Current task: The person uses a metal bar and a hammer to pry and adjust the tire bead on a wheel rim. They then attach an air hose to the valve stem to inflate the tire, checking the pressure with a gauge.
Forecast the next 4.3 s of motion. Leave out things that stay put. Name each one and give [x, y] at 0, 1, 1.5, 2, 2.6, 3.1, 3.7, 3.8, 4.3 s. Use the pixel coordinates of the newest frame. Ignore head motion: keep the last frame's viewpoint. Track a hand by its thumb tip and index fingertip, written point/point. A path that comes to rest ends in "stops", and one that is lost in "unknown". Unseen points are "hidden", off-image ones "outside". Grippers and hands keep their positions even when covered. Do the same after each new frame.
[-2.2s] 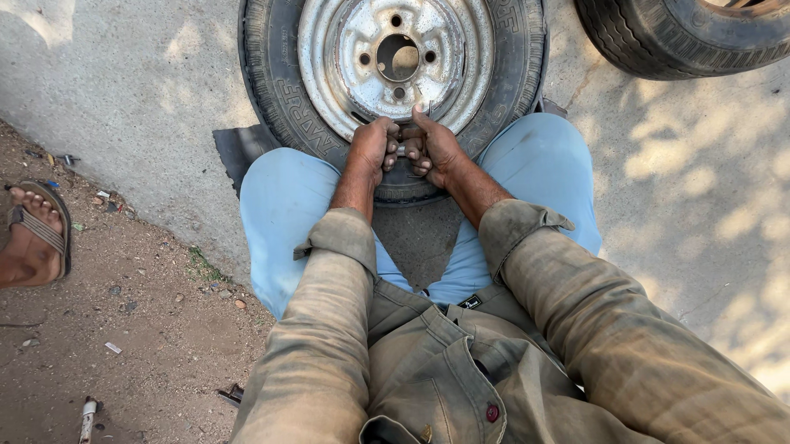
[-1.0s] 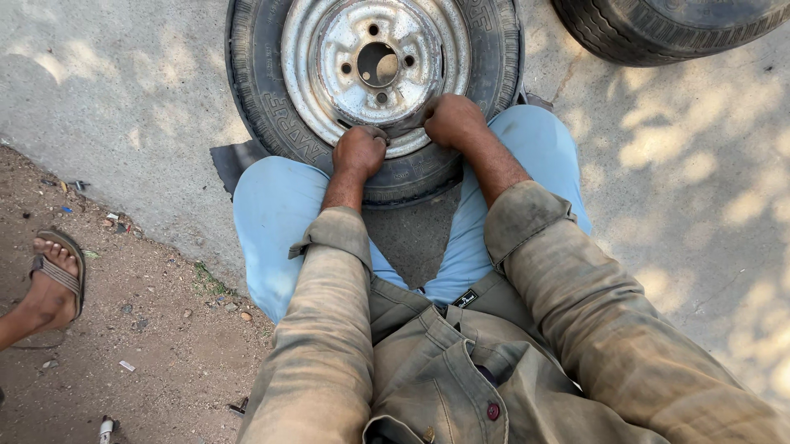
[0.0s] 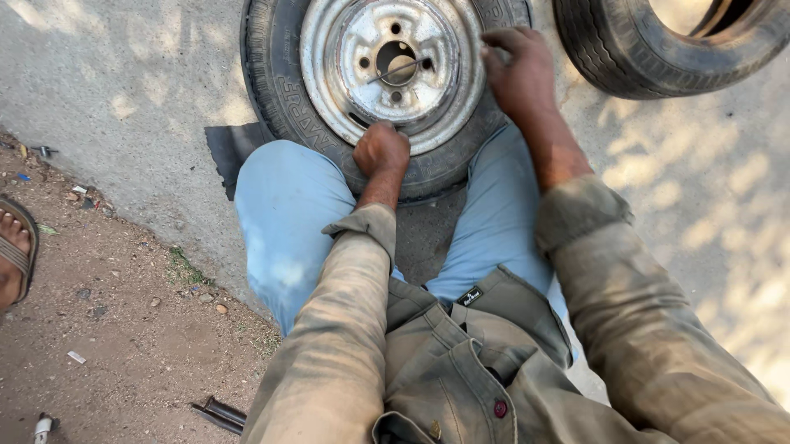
long metal tire lever: hidden [539, 122] [627, 81] [555, 66] [555, 76] [510, 23] [517, 26] [504, 48] [495, 63]
left hand: [396, 138]/[391, 135] [390, 117]/[381, 116] [390, 136]/[388, 136] [390, 150]/[395, 143] [395, 150]/[398, 142] [406, 130]/[406, 118] [410, 131]/[407, 125] [409, 137]/[407, 133] [284, 76]/[274, 69]
right hand: [484, 50]/[484, 36] [537, 152]/[546, 145] [563, 67]/[572, 68] [485, 103]/[502, 90] [481, 101]/[505, 104] [477, 60]/[482, 73] [476, 84]/[498, 63] [478, 96]/[501, 74] [462, 111]/[486, 89]

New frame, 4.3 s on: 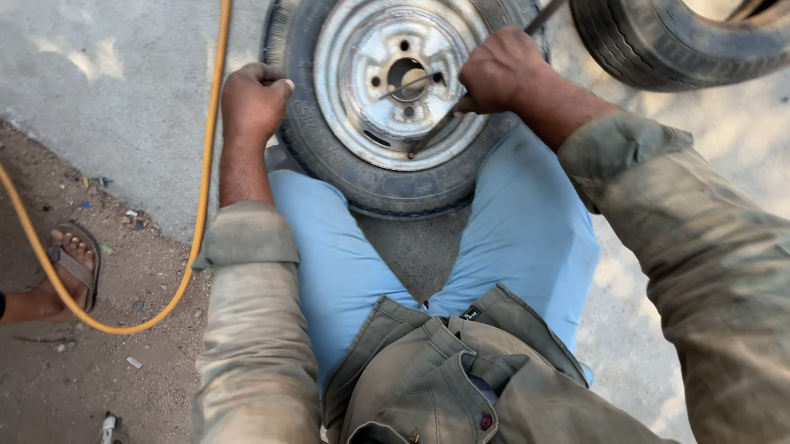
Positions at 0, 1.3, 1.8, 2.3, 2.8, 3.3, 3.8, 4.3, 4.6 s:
long metal tire lever: [500, 64] [529, 45] [536, 37] [519, 44] [519, 51] [508, 46] [505, 53] stops
orange air hose: [199, 234] outside [123, 243] [70, 194] outside [120, 39] [167, 53] [185, 134] [220, 200]
left hand: [289, 87]/[282, 80] outside [208, 76]/[220, 67] outside/[21, 100] [473, 19]/[471, 26] [402, 42]/[406, 90] [420, 73]/[418, 112] [447, 107]/[431, 138] [455, 129]/[432, 156]
right hand: [467, 115]/[492, 91] [463, 125]/[486, 105] [476, 117]/[504, 92] [468, 118]/[493, 94] [463, 114]/[477, 97] [467, 106]/[491, 97] [467, 118]/[497, 89] stops

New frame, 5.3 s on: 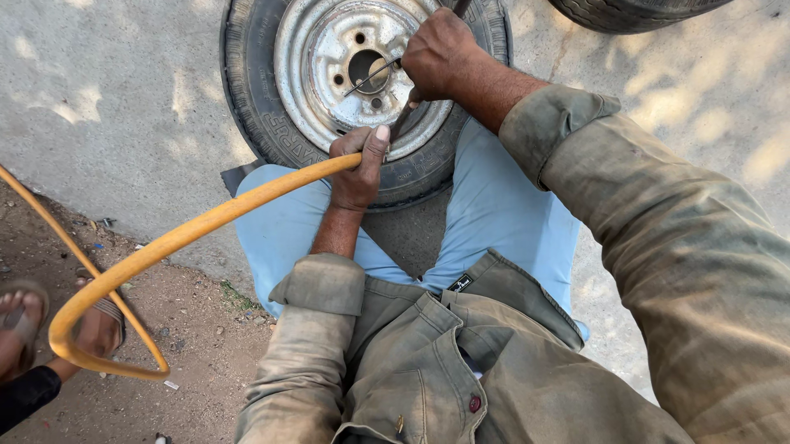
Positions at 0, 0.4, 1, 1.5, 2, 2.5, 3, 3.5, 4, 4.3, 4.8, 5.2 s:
long metal tire lever: [446, 35] [451, 29] [451, 29] [446, 28] [448, 24] [450, 22] [454, 16] stops
orange air hose: [167, 244] [170, 255] [179, 256] [187, 256] [180, 260] [177, 264] [175, 262] stops

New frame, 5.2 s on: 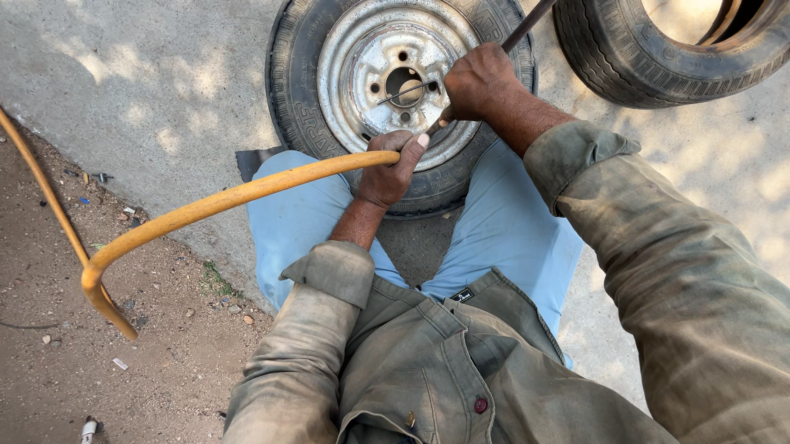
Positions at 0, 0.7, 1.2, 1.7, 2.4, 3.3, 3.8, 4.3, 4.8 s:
long metal tire lever: [502, 49] [504, 47] [505, 46] [503, 48] [509, 49] [510, 46] [520, 47] [567, 57] [603, 192]
orange air hose: [194, 211] [200, 219] [199, 220] [198, 218] [204, 219] [206, 220] [217, 203] [214, 175] [174, 150]
left hand: [424, 139]/[411, 158] [429, 141]/[421, 161] [430, 141]/[416, 162] [428, 141]/[417, 160] [430, 142]/[418, 160] [430, 141]/[419, 162] [430, 136]/[417, 157] [426, 122]/[421, 145] [432, 110]/[423, 131]
right hand: [452, 126]/[479, 94] [452, 126]/[481, 92] [451, 125]/[480, 93] [450, 127]/[476, 94] [453, 128]/[479, 98] [454, 127]/[481, 99] [456, 126]/[484, 98] [496, 113]/[529, 97] [589, 173]/[589, 197]

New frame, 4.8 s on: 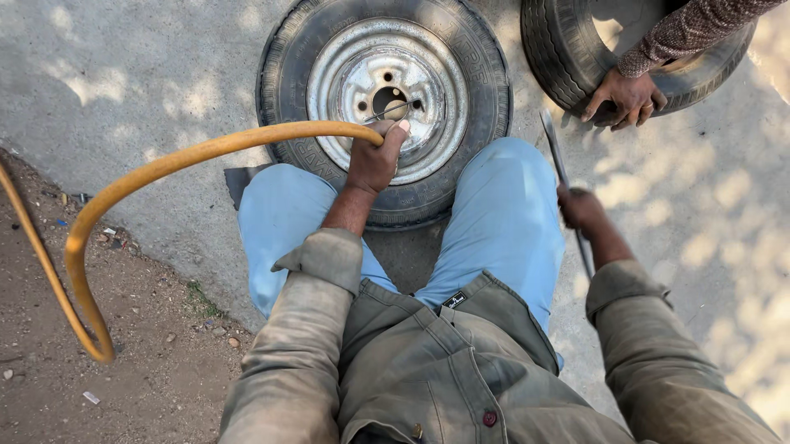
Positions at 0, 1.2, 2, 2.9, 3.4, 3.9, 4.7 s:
orange air hose: [148, 173] [214, 246] [272, 323] [258, 301] [245, 316] [238, 299] [238, 300]
left hand: [405, 127]/[398, 147] [366, 151]/[358, 156] [382, 145]/[381, 175] [388, 169]/[383, 182] [386, 164]/[390, 179] [381, 158]/[388, 172] [384, 157]/[390, 175]
right hand: [555, 182]/[557, 204] [443, 75]/[434, 93] [449, 113]/[442, 142] [421, 89]/[432, 120] [398, 92]/[412, 117] stops

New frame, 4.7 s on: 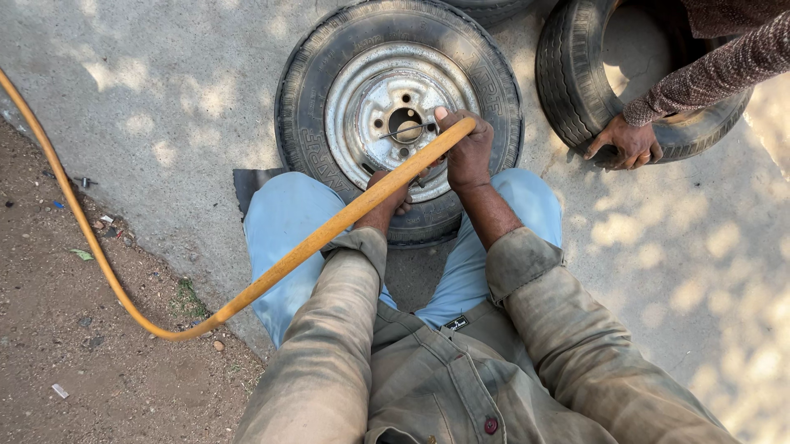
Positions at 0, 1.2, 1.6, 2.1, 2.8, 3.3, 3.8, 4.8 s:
orange air hose: [253, 291] [251, 289] [249, 293] [223, 314] [229, 311] [241, 296] [246, 285] [265, 278]
left hand: [408, 173]/[411, 190] [408, 170]/[409, 187] [408, 171]/[409, 190] [404, 169]/[406, 188] [410, 169]/[415, 181] [415, 176]/[418, 185] [413, 171]/[412, 184] [389, 130]/[390, 128]
right hand: [441, 112]/[449, 141] [440, 112]/[451, 142] [442, 111]/[453, 142] [438, 111]/[444, 133] [454, 106]/[454, 130] [457, 109]/[454, 127] [453, 108]/[452, 128] [467, 111]/[463, 129]

